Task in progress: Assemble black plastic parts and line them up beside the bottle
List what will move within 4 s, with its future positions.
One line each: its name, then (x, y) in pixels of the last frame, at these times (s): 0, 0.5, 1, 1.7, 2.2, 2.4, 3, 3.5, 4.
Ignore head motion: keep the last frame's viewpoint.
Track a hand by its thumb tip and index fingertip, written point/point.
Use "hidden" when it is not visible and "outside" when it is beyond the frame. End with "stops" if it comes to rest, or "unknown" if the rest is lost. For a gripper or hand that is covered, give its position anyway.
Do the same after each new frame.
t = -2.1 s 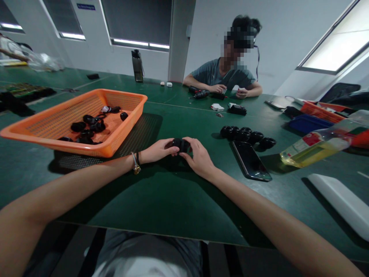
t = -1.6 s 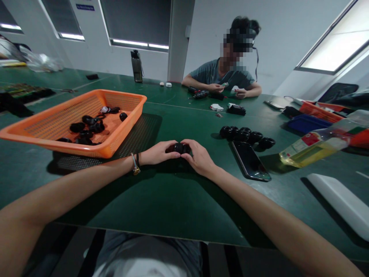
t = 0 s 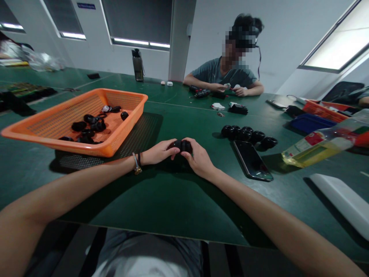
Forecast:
left hand: (181, 149)/(176, 152) (180, 147)/(175, 153) (181, 148)/(176, 152) (181, 154)/(180, 147) (182, 154)/(180, 147) (182, 149)/(179, 149) (184, 148)/(181, 151) (184, 150)/(182, 148) (184, 154)/(182, 146)
right hand: (180, 152)/(180, 142) (179, 149)/(180, 142) (180, 148)/(181, 142) (181, 148)/(181, 145) (182, 146)/(180, 147) (181, 149)/(181, 143) (184, 151)/(182, 142) (185, 146)/(183, 144) (185, 144)/(182, 146)

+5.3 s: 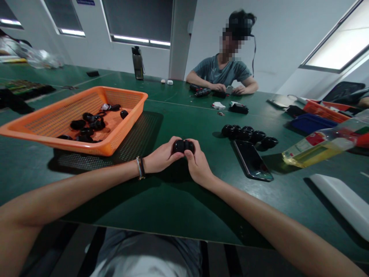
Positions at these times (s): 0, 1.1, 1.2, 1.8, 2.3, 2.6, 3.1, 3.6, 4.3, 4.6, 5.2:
left hand: (185, 152)/(183, 145) (184, 144)/(179, 150) (185, 145)/(179, 150) (185, 148)/(182, 149) (185, 151)/(183, 146) (184, 154)/(182, 146) (184, 156)/(182, 144) (185, 145)/(181, 150) (186, 150)/(184, 146) (185, 151)/(184, 144) (186, 156)/(184, 145)

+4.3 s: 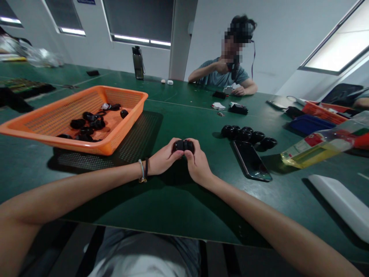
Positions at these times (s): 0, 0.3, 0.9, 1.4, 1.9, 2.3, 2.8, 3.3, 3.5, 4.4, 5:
right hand: (186, 150)/(184, 142) (187, 149)/(183, 143) (187, 144)/(181, 146) (187, 145)/(184, 141) (186, 149)/(183, 142) (187, 147)/(183, 145) (187, 146)/(183, 143) (187, 152)/(182, 141) (187, 152)/(183, 141) (188, 147)/(184, 146) (192, 142)/(190, 151)

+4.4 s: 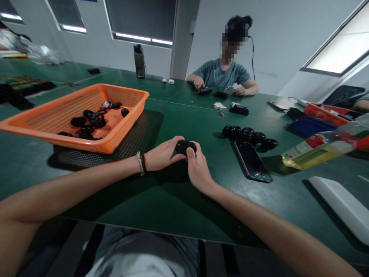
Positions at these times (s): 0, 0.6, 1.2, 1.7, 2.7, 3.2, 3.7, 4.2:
left hand: (185, 156)/(185, 145) (187, 155)/(186, 146) (177, 139)/(181, 155) (180, 141)/(182, 151) (182, 137)/(185, 146) (180, 137)/(183, 150) (183, 137)/(184, 148) (185, 134)/(186, 145)
right hand: (189, 147)/(184, 146) (192, 142)/(190, 150) (187, 148)/(184, 151) (191, 144)/(189, 149) (195, 140)/(192, 147) (191, 143)/(188, 147) (196, 142)/(193, 148) (192, 135)/(192, 144)

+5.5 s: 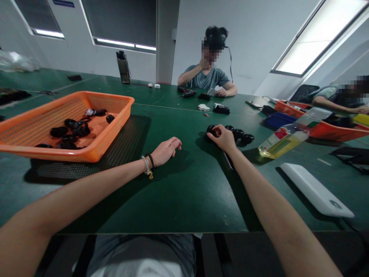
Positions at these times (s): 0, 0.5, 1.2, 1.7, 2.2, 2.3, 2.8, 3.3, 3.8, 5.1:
rounded black plastic shell: (59, 132) (59, 132) (59, 132) hidden hidden hidden hidden hidden hidden (95, 126)
right hand: (207, 134)/(212, 132) (209, 131)/(212, 132) (179, 147)/(176, 148) (173, 154)/(170, 150) (173, 152)/(171, 150) unknown

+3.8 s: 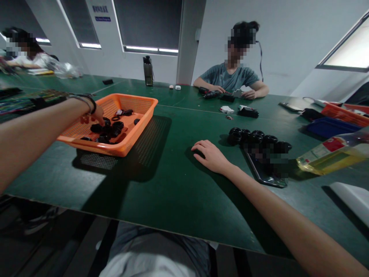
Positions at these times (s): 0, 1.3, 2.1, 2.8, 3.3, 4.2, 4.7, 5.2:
rounded black plastic shell: hidden (125, 124) (195, 138) (197, 151) stops
rounded black plastic shell: (120, 126) (120, 126) (120, 126) (120, 126) (120, 126) (122, 121) (147, 90) (187, 136)
left hand: (118, 123)/(107, 120) (122, 130)/(130, 122) (191, 146)/(196, 135) (168, 116)/(167, 117) (125, 137)/(121, 136) (137, 124)/(123, 122) (149, 90)/(148, 89) (186, 141)/(192, 128)
right hand: (194, 154)/(190, 152) (194, 155)/(191, 152) (197, 146)/(194, 140) (190, 156)/(191, 149) stops

